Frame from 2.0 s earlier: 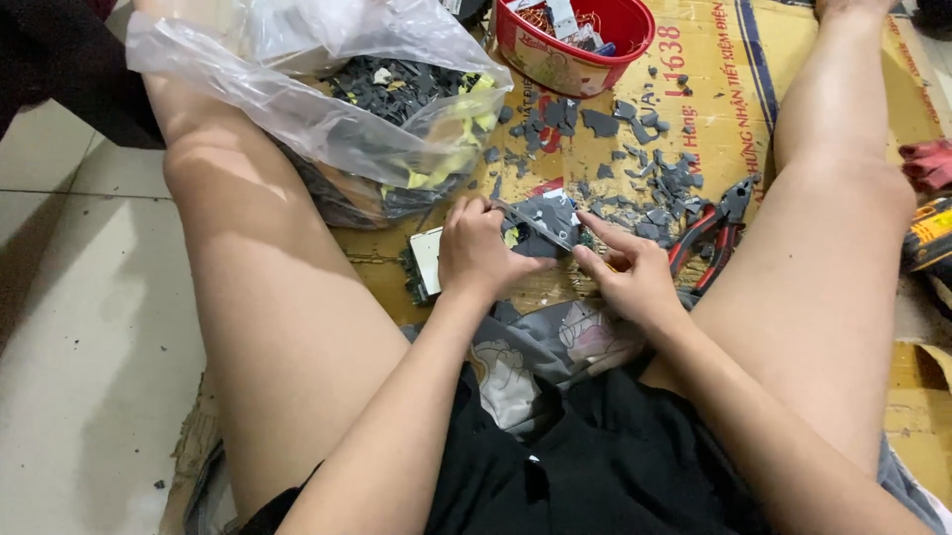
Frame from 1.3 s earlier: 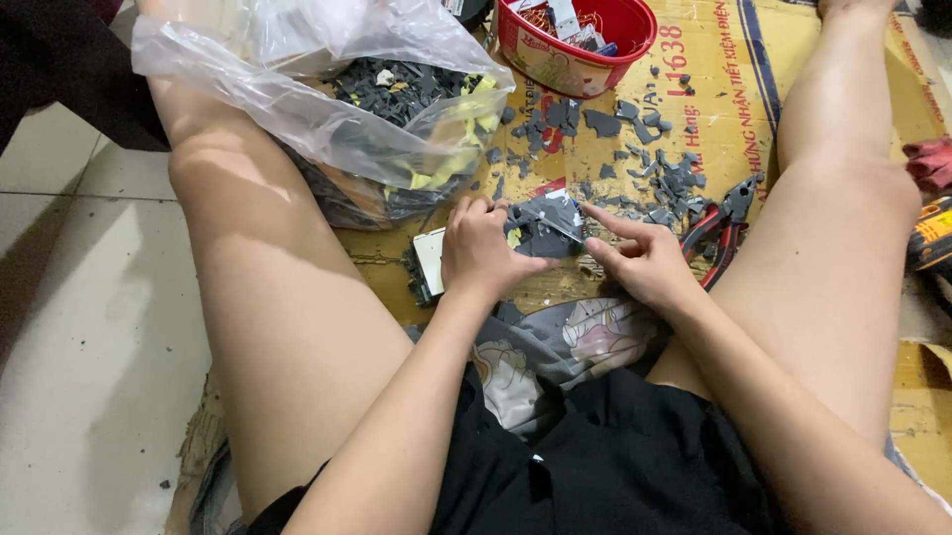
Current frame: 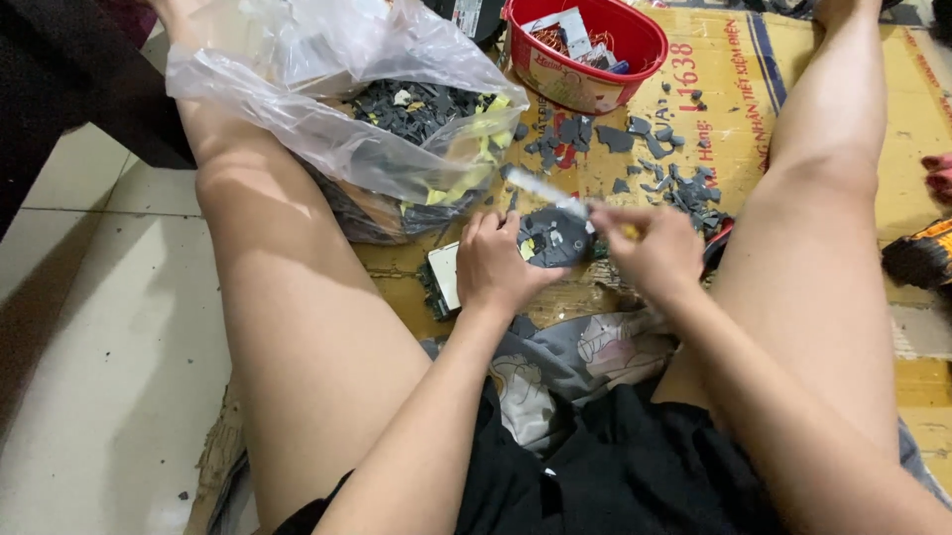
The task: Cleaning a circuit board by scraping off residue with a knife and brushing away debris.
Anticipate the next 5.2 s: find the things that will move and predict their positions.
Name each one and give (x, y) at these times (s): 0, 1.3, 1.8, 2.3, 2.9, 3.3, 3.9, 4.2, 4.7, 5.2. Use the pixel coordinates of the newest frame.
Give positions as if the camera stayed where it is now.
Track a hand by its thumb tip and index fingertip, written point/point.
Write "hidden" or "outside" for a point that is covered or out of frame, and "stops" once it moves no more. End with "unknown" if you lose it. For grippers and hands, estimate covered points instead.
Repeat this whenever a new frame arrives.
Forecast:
yellow-handled knife: (592, 213) (583, 232) (571, 228) (622, 220) (631, 226) (603, 241) (615, 251) (614, 248) (606, 239) (591, 224)
left hand: (565, 268)/(516, 217) (564, 270)/(516, 219) (569, 268)/(516, 220) (566, 268)/(517, 218) (530, 287)/(488, 227) (541, 275)/(495, 220) (558, 266)/(501, 203) (562, 270)/(502, 216) stops
right hand: (600, 223)/(599, 211) (579, 240)/(575, 210) (578, 237)/(566, 218) (627, 221)/(626, 223) (637, 226)/(627, 235) (610, 247)/(605, 234) (621, 258)/(630, 260) (622, 253)/(625, 256) (611, 248)/(615, 248) (601, 231)/(605, 233)

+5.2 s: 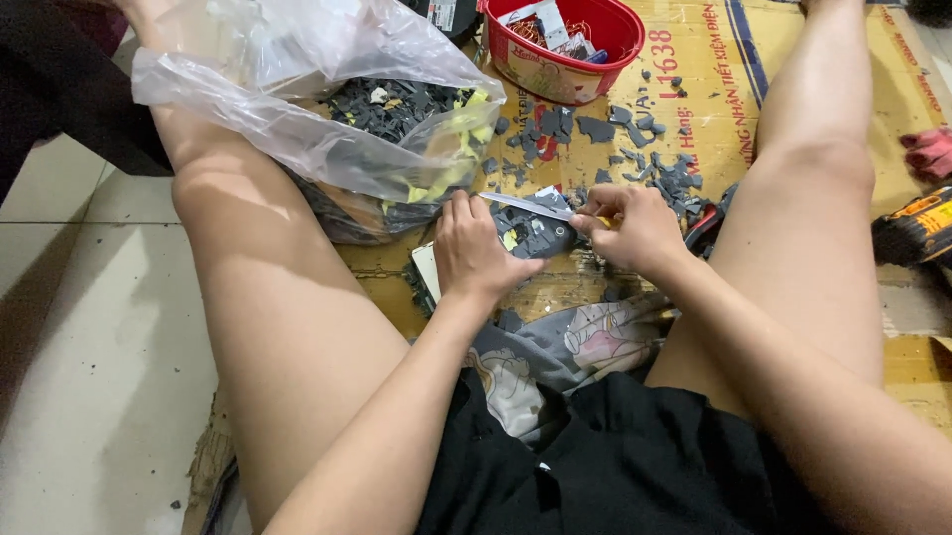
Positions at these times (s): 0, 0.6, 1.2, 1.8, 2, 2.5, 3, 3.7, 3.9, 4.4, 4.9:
circuit board with grey coating: (506, 244) (502, 243) (504, 246) (505, 233) (503, 237) (503, 244) (498, 239) (500, 224) (503, 217) (489, 211) (492, 213)
yellow-handled knife: (573, 217) (558, 198) (623, 185) (553, 234) (553, 239) (549, 220) (543, 209) (514, 191) (517, 187) (549, 217) (548, 210)
left hand: (543, 262)/(482, 210) (542, 254)/(481, 209) (525, 280)/(475, 238) (531, 241)/(473, 248) (528, 239)/(472, 241) (528, 231)/(482, 243) (526, 230)/(481, 245) (529, 260)/(471, 223) (520, 239)/(480, 222) (498, 238)/(467, 231) (494, 242)/(472, 230)
right hand: (583, 223)/(587, 225) (556, 205)/(567, 203) (616, 183)/(612, 193) (559, 242)/(567, 239) (560, 248)/(570, 245) (552, 230)/(566, 234) (542, 218)/(556, 220) (522, 202)/(510, 188) (529, 201)/(513, 176) (556, 226)/(547, 183) (556, 223)/(547, 180)

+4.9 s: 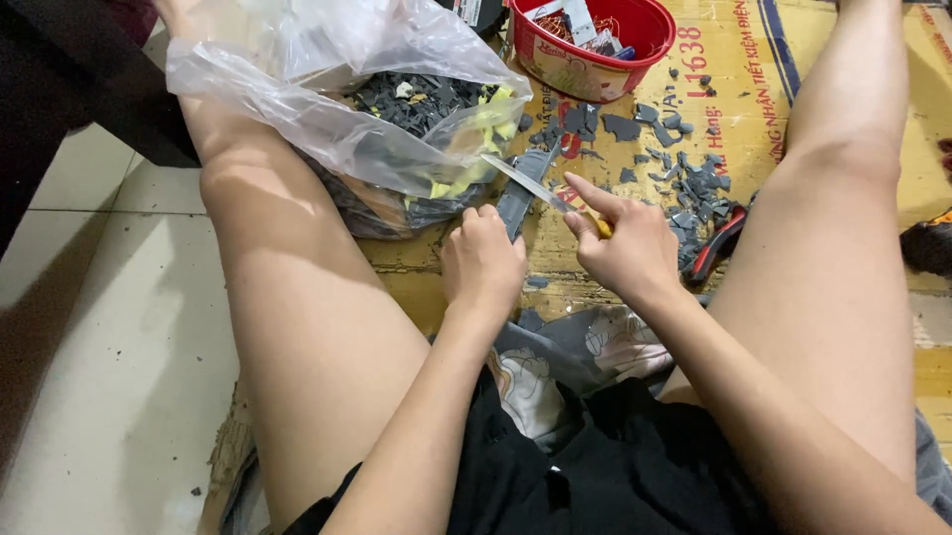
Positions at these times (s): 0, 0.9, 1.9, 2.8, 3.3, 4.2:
circuit board with grey coating: (512, 211) (513, 218) (506, 225) (526, 240) (525, 230) (492, 218)
yellow-handled knife: (568, 210) (576, 190) (556, 207) (660, 204) (613, 207) (613, 207)
left hand: (512, 240)/(491, 227) (517, 246)/(489, 224) (516, 267)/(489, 256) (549, 296)/(506, 220) (530, 293)/(510, 203) (511, 266)/(471, 187)
right hand: (576, 223)/(568, 179) (582, 199)/(575, 165) (562, 203)/(561, 235) (662, 217)/(656, 222) (668, 228)/(638, 228) (532, 324)/(543, 302)

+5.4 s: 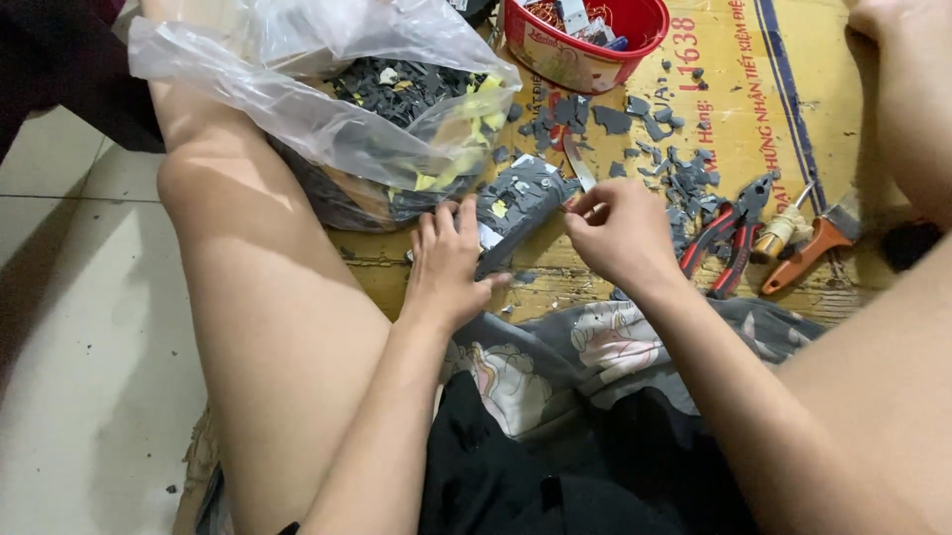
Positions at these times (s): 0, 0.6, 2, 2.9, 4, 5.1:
circuit board with grey coating: (495, 223) (497, 225) (500, 241) stops
red and black pliers: (732, 233) (732, 233) (774, 223) (762, 205) (767, 112) (850, 253)
orange-handled paintbrush: (815, 245) (833, 228) (858, 204) outside outside (833, 214)
grey patterned cloth: (595, 354) (595, 354) (595, 354) (595, 354) (595, 354) (682, 370)
left hand: (500, 277)/(467, 198) (500, 288)/(473, 200) (740, 267)/(713, 272) (707, 191)/(714, 227) (701, 133)/(677, 174) (640, 370)/(640, 373)
right hand: (576, 220)/(577, 225) (776, 219)/(801, 235) (831, 250)/(810, 231) outside outside (788, 200)/(779, 209)

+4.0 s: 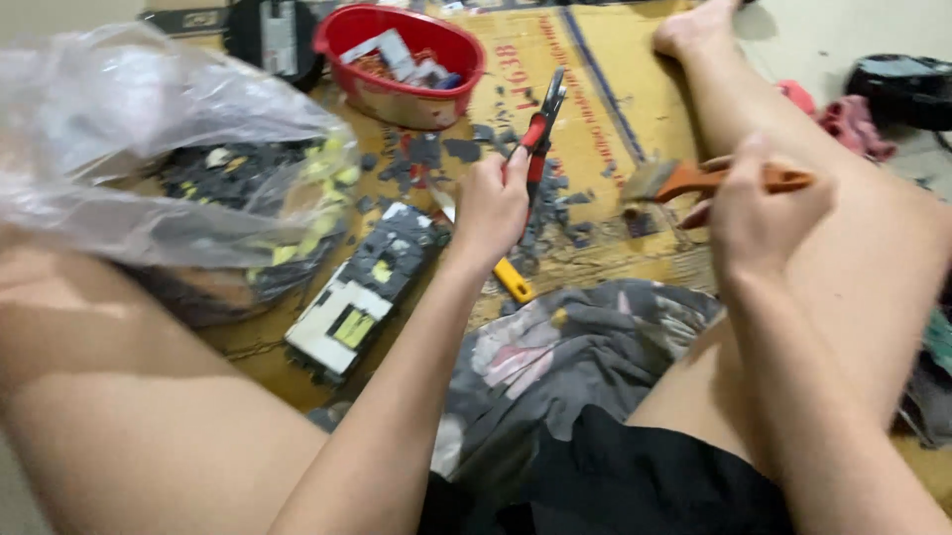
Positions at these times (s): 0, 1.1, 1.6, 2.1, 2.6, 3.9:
red and black pliers: (537, 137) (571, 275) stops
orange-handled paintbrush: (711, 180) (608, 219) (602, 221) (605, 230) (502, 295) (632, 270)
grey patterned cloth: (558, 364) (541, 394) (539, 423) (557, 453) (532, 441) (552, 412)
left hand: (519, 154)/(512, 194) (523, 387)/(523, 391) (533, 441)/(540, 433) (553, 479)/(559, 473) (546, 501)/(559, 498) (491, 402)/(500, 394)
right hand: (760, 140)/(730, 179) (595, 204)/(592, 213) (601, 201)/(604, 220) (611, 200)/(612, 217) (512, 270)/(512, 296) (626, 243)/(630, 261)

